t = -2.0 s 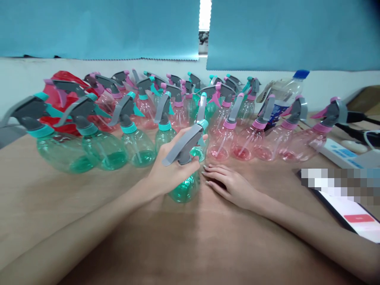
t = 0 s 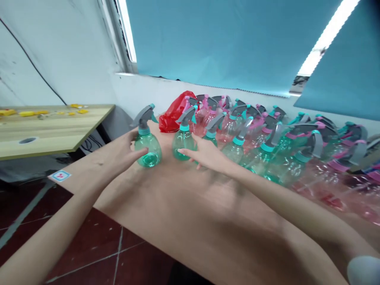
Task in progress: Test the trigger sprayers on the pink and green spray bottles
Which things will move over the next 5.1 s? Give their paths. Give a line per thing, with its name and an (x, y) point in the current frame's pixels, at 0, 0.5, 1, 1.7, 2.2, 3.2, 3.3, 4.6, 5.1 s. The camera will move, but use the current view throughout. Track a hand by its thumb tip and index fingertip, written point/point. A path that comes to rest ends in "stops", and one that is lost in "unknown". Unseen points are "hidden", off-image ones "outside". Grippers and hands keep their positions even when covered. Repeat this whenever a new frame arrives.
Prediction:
green spray bottle: (147, 144) (155, 140) (162, 136) (162, 129) stops
green spray bottle: (185, 139) (185, 139) (184, 141) (203, 200) (284, 215) (311, 202) (311, 202) (304, 201) (305, 201)
right hand: (177, 149)/(187, 135) (171, 139)/(186, 126) (172, 136)/(182, 130) (198, 210)/(203, 185) (290, 229)/(278, 199) (296, 227)/(281, 194) (296, 227)/(281, 194) (295, 221)/(282, 194) (296, 221)/(281, 195)

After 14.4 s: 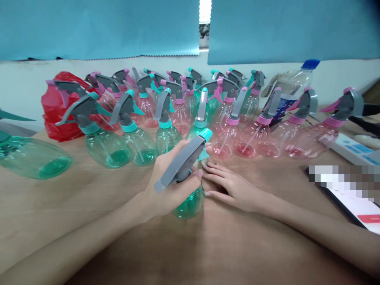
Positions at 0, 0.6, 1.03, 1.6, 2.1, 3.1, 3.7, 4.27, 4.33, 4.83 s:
green spray bottle: (187, 186) (187, 186) (187, 187) (187, 187) (188, 186) (188, 190) (143, 204) (29, 186) (32, 181) (48, 168)
left hand: (198, 173)/(202, 155) (199, 170)/(202, 157) (198, 173)/(202, 161) (196, 171)/(203, 166) (200, 172)/(203, 155) (209, 188)/(198, 137) (155, 209)/(150, 181) (34, 186)/(33, 170) (38, 180)/(37, 165) unknown
right hand: (207, 196)/(200, 173) (207, 197)/(200, 173) (208, 197)/(199, 173) (207, 198)/(198, 172) (208, 197)/(199, 174) (207, 196)/(199, 175) (185, 197)/(183, 190) (77, 169)/(94, 132) (75, 166)/(98, 129) (73, 155)/(100, 127)

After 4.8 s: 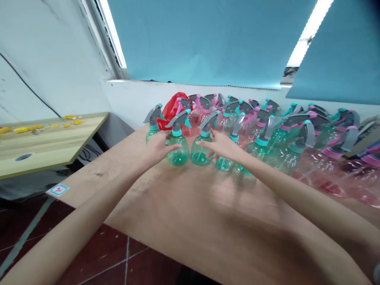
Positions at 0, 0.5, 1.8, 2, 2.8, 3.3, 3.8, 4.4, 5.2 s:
green spray bottle: (176, 147) (178, 142) (179, 136) stops
green spray bottle: (202, 145) (202, 144) (282, 202) (294, 198) (294, 188) (289, 187) (288, 188) (291, 187) (293, 187)
right hand: (196, 143)/(204, 128) (193, 143)/(203, 131) (292, 222)/(277, 189) (307, 217)/(290, 192) (300, 211)/(287, 188) stops

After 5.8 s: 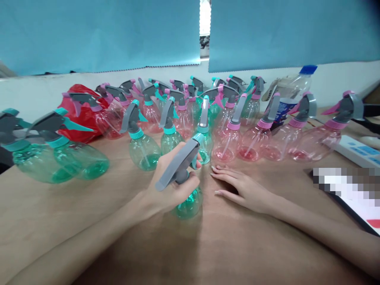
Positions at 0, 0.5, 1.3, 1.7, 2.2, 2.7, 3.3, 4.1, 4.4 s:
left hand: (195, 176)/(199, 162) (197, 174)/(206, 148) (194, 173)/(204, 150) (193, 173)/(202, 151) (194, 173)/(200, 155) (194, 172)/(195, 164) (196, 174)/(201, 154) (195, 173)/(205, 148) (194, 173)/(204, 148)

